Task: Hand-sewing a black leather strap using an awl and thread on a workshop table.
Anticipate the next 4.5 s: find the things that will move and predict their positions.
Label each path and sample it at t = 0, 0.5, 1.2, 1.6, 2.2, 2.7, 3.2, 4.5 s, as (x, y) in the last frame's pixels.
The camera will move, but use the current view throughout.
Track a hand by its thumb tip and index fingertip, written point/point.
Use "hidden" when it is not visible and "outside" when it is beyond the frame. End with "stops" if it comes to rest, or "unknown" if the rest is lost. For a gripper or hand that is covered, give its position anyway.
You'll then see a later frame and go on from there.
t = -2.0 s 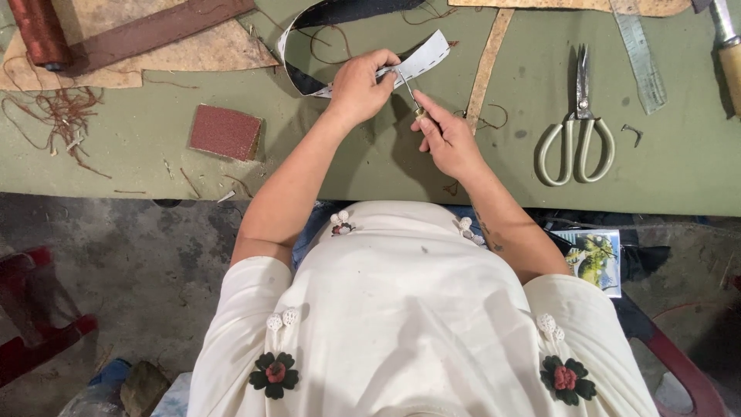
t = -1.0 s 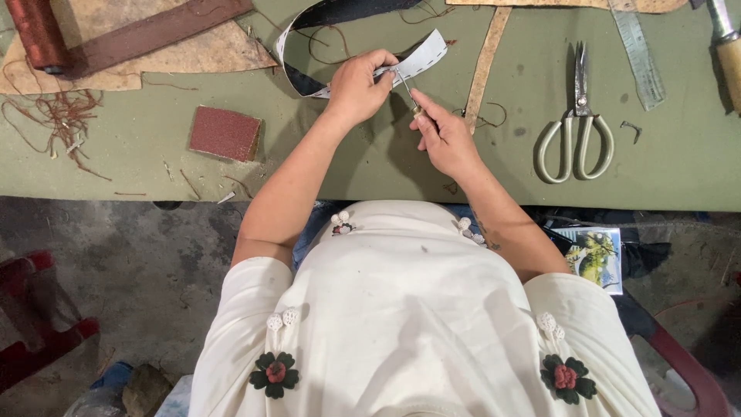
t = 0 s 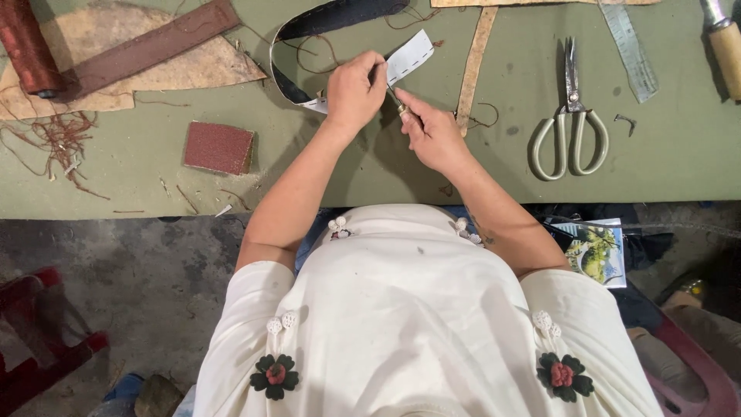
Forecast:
brown stitching thread: (317, 54) (317, 54) (317, 54) (317, 54) (317, 54) (317, 54) (317, 54) (337, 56)
left hand: (381, 64)/(382, 73) (375, 67)/(375, 73) (370, 67)/(374, 72) (370, 68)/(374, 70) (372, 69)/(374, 73) (381, 74)/(381, 70) (364, 76)/(367, 85) (367, 92)/(376, 81)
right hand: (407, 116)/(397, 91) (400, 114)/(391, 91) (395, 116)/(388, 91) (394, 114)/(387, 90) (394, 119)/(385, 89) (395, 109)/(391, 78) (398, 114)/(393, 93) (389, 126)/(394, 107)

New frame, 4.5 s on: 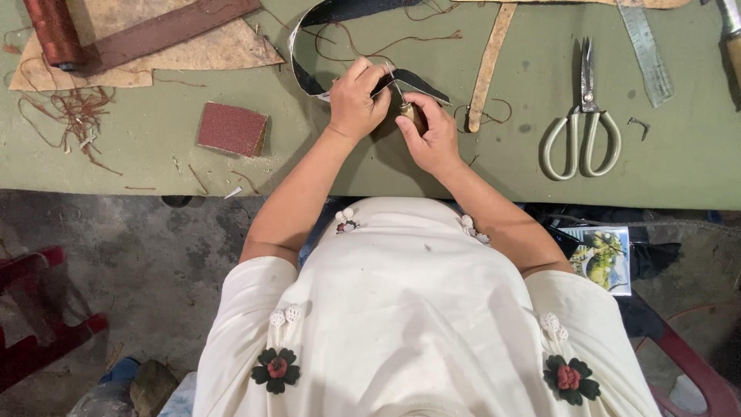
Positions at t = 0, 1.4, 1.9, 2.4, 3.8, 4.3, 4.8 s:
black leather strap with white backing: (313, 90) (356, 115) (340, 115) (316, 82) (320, 113) (319, 109) (316, 106)
brown stitching thread: (353, 46) (392, 58) (421, 56) (452, 53) (435, 33) stops
left hand: (381, 82)/(390, 72) (377, 30)/(381, 35) unknown

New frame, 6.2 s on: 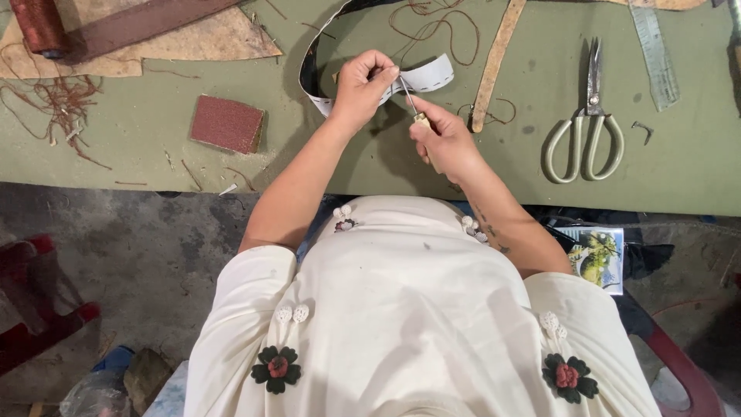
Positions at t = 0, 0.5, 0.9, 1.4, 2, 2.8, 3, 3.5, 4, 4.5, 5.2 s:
black leather strap with white backing: (316, 98) (315, 98) (314, 98) (315, 98) (309, 91) (305, 87) (305, 88) (307, 87) (314, 95) stops
wooden-handled sewing awl: (421, 120) (422, 123) (421, 118) (417, 111) (410, 105) (411, 107) (411, 108) (412, 110) (425, 113) stops
right hand: (414, 127)/(409, 99) (416, 126)/(408, 103) (414, 126)/(414, 96) (414, 119)/(412, 97) (403, 107)/(396, 79) (405, 110)/(394, 85) (407, 109)/(394, 82) (401, 111)/(394, 87) (412, 118)/(412, 95) (415, 116)/(416, 99) (415, 117)/(411, 102)

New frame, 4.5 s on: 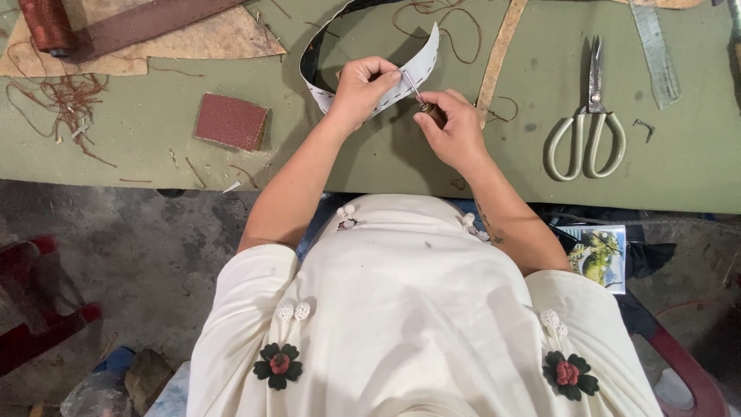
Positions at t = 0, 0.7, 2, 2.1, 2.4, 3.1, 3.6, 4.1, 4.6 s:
wooden-handled sewing awl: (426, 109) (423, 110) (437, 113) (437, 114) (429, 115) (429, 105) (430, 104) (440, 91) (627, 77)
brown stitching thread: (446, 27) (444, 29) (446, 31) (446, 31) (447, 31) (448, 31) (449, 31) (450, 31) (521, 60)
left hand: (399, 73)/(401, 79) (399, 74)/(399, 81) (384, 67)/(384, 77) (384, 66)/(385, 76) (387, 67)/(387, 75) (397, 73)/(394, 83) (398, 74)/(396, 82) (400, 79)/(397, 89) (397, 78)/(393, 87)
right hand: (418, 114)/(420, 96) (419, 115)/(414, 100) (427, 118)/(423, 87) (429, 117)/(425, 87) (421, 121)/(418, 87) (424, 105)/(427, 71) (423, 104)/(424, 68) (430, 91)/(435, 54) (660, 30)/outside

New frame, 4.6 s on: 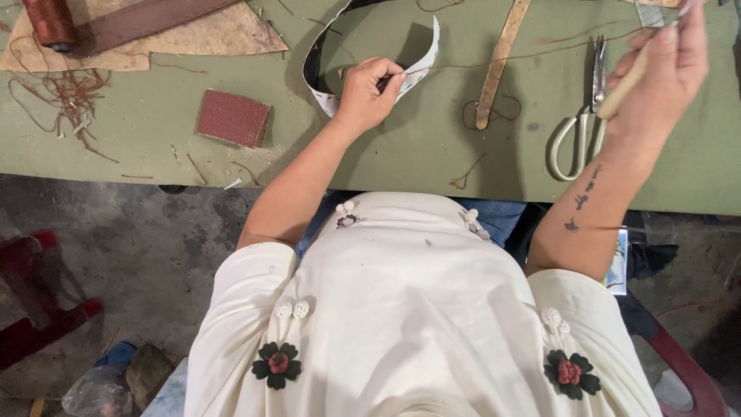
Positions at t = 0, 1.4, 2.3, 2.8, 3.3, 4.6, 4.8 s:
black leather strap with white backing: (321, 97) (320, 91) (320, 84) (319, 83) (317, 84) (336, 43) (367, 49)
wooden-handled sewing awl: (634, 74) (591, 133) (520, 112) (519, 110) (517, 110) (494, 37) (465, 52)
brown stitching thread: (527, 56) (504, 106) (462, 97) (465, 95) (462, 95) (468, 7) (466, 5)
left hand: (401, 74)/(396, 83) (398, 66)/(401, 69) (404, 66)/(405, 68) (404, 66)/(406, 67) (401, 64)/(403, 66) (432, 25)/(442, 30) (446, 33)/(459, 38)
right hand: (668, 26)/outside (585, 96)/(607, 75) (507, 95)/(521, 73) (506, 95)/(518, 74) (507, 96)/(516, 76) (483, 14)/outside (461, 9)/(443, 14)

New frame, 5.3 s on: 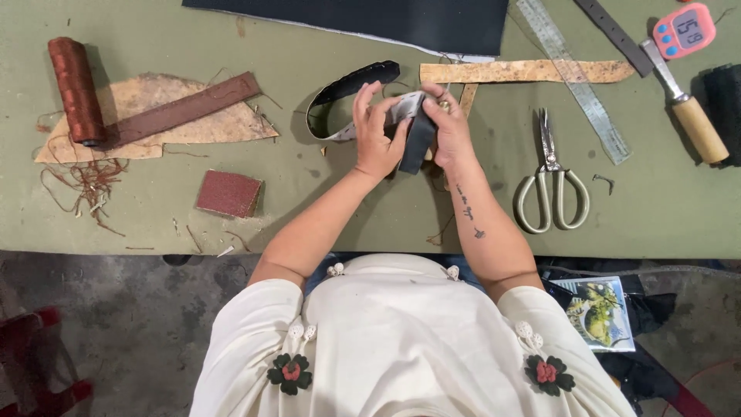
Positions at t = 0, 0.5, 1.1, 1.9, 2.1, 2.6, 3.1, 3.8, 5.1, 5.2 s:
black leather strap with white backing: (345, 133) (350, 113) (364, 86) (357, 81) (357, 82) stops
wooden-handled sewing awl: (441, 112) (453, 115) (428, 119) (373, 122) (382, 116) (383, 116) (383, 117) (384, 120) stops
left hand: (405, 116)/(397, 100) (400, 113)/(409, 108) (359, 89)/(361, 90) (345, 85)/(350, 86) (355, 84)/(359, 81) (350, 82)/(356, 76) (353, 83)/(357, 76) (358, 84)/(357, 89) (361, 90)/(364, 92) (361, 90)/(364, 91)
right hand: (425, 101)/(426, 86) (442, 98)/(452, 87) (415, 118)/(436, 89) (370, 129)/(367, 100) (380, 125)/(380, 106) (382, 123)/(374, 101) (382, 122)/(375, 100) (382, 125)/(375, 105) (384, 130)/(378, 110) (385, 130)/(378, 110)

